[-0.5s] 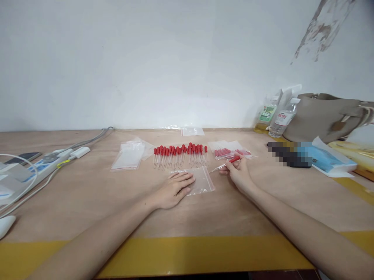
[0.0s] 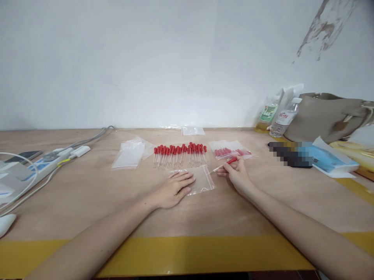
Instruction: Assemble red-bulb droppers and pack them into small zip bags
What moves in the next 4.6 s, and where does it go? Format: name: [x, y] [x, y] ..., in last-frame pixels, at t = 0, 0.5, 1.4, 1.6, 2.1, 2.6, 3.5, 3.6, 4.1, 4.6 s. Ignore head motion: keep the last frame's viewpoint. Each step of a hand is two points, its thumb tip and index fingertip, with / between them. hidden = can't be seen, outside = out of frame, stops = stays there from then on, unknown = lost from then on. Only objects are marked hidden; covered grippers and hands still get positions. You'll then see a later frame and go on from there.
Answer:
red-bulb dropper: [226, 165] [207, 176] [197, 187] [195, 186] [198, 186] [199, 185] [199, 186] [199, 185] hidden hidden
red-bulb dropper: hidden hidden hidden [206, 155] [206, 155] [206, 152] [213, 174] [211, 175] [197, 183] hidden
left hand: [191, 189]/[198, 179] [192, 191]/[198, 176] [187, 189]/[191, 180] [187, 189]/[190, 182] [184, 188]/[192, 186] [184, 190]/[193, 184] [185, 191]/[193, 177] [185, 191]/[192, 175] [185, 191]/[192, 176] [184, 191]/[193, 183]
right hand: [222, 162]/[230, 156] [214, 177]/[212, 174] [209, 176]/[212, 182] [211, 169]/[210, 176] [212, 156]/[211, 156] [200, 150]/[202, 149] [222, 163]/[223, 166] [218, 171]/[219, 171] [209, 179]/[213, 182] [205, 151]/[206, 152]

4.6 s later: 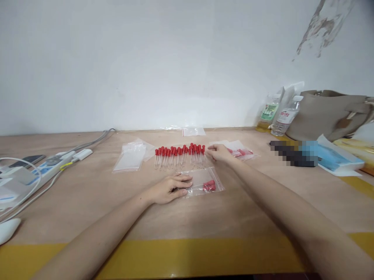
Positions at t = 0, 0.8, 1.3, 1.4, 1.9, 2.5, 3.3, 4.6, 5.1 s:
red-bulb dropper: [205, 154] [206, 151] [228, 164] [229, 163] [225, 166] [202, 181] [198, 181] [196, 179] [197, 178]
red-bulb dropper: hidden hidden hidden hidden hidden hidden [202, 156] [212, 175] [205, 179]
left hand: [187, 193]/[195, 185] [187, 193]/[196, 184] [187, 192]/[196, 184] [187, 192]/[196, 184] [187, 193]/[196, 182] [187, 192]/[195, 174] [187, 193]/[192, 186] [186, 193]/[193, 183] [187, 193]/[194, 182]
right hand: [206, 152]/[207, 153] [203, 146]/[204, 146] [233, 154]/[240, 153] [230, 156]/[237, 156] [231, 157]/[237, 159] [212, 178]/[212, 176] [203, 157]/[204, 156] [219, 171]/[221, 169] [214, 177]/[212, 173]

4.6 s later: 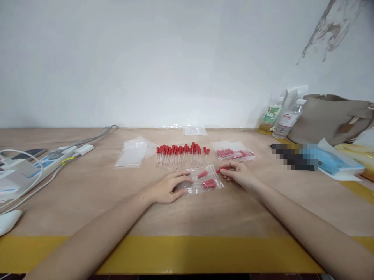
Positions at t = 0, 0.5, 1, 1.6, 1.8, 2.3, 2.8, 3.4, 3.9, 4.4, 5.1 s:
small clear zip bag: [201, 180] [200, 179] [202, 180] [201, 180] [201, 180] [201, 181] [201, 180] [202, 180] [200, 180] [202, 181] [227, 151]
red-bulb dropper: [213, 174] [205, 178] [199, 180] hidden hidden hidden hidden hidden hidden hidden hidden
red-bulb dropper: [207, 156] [207, 156] [207, 156] [208, 155] [207, 155] [231, 160] [223, 169] [221, 171] [205, 179] hidden hidden
left hand: [186, 191]/[194, 181] [187, 191]/[194, 180] [187, 191]/[196, 178] [187, 192]/[195, 177] [187, 192]/[195, 178] [187, 192]/[195, 179] [187, 192]/[195, 177] [187, 192]/[194, 183] [188, 192]/[194, 181] [187, 191]/[195, 175] [141, 157]/[128, 153]
right hand: [220, 171]/[222, 169] [214, 176]/[213, 172] [213, 169]/[215, 170] [209, 153]/[211, 155] [203, 151]/[205, 153] [233, 151]/[237, 148] [225, 161]/[231, 161] [225, 163]/[233, 163] [213, 177]/[216, 174] [212, 171]/[215, 173] [229, 150]/[230, 149]

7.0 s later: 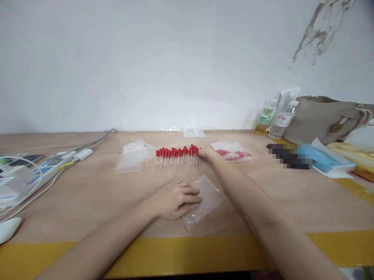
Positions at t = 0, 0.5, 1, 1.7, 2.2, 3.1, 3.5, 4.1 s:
small clear zip bag: [199, 202] [196, 208] [198, 214] [195, 194] [196, 193] [198, 185] stops
red-bulb dropper: hidden [218, 161] [223, 173] [221, 172] [221, 171] [204, 181] [198, 184] [198, 182]
left hand: [196, 208]/[205, 202] [193, 214]/[204, 205] [190, 217]/[205, 203] [196, 200]/[197, 183] [196, 200]/[197, 183] [192, 193]/[196, 180] [190, 196]/[194, 180] [190, 197]/[196, 187]

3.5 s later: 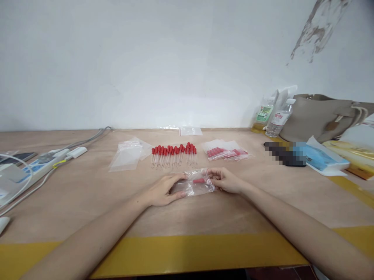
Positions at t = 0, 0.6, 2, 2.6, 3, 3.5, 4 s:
red-bulb dropper: [195, 156] [195, 155] [218, 168] [196, 177] hidden hidden hidden
red-bulb dropper: hidden hidden [198, 155] [198, 155] [198, 155] [202, 149] [221, 166]
right hand: [206, 181]/[201, 179] [193, 153]/[197, 149] [220, 163]/[227, 162] [207, 177]/[205, 174] [209, 159]/[208, 158] [200, 148]/[202, 141] [221, 161]/[227, 156]

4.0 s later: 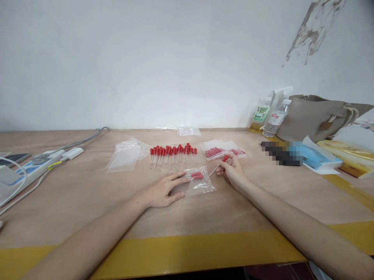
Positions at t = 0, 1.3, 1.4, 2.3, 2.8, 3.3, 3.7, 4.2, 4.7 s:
red-bulb dropper: [219, 166] [190, 175] [190, 175] hidden hidden hidden hidden hidden hidden
red-bulb dropper: [196, 156] [196, 156] [196, 156] [213, 161] [225, 163] [212, 175] [200, 181] [197, 183] hidden
left hand: [183, 195]/[190, 180] [184, 195]/[190, 180] [183, 195]/[189, 183] [183, 192]/[190, 186] [183, 192]/[189, 185] [183, 192]/[191, 178] [184, 193]/[191, 176] [184, 193]/[192, 184] [183, 194]/[189, 187]
right hand: [219, 161]/[225, 156] [208, 167]/[207, 168] [207, 160]/[206, 160] unknown

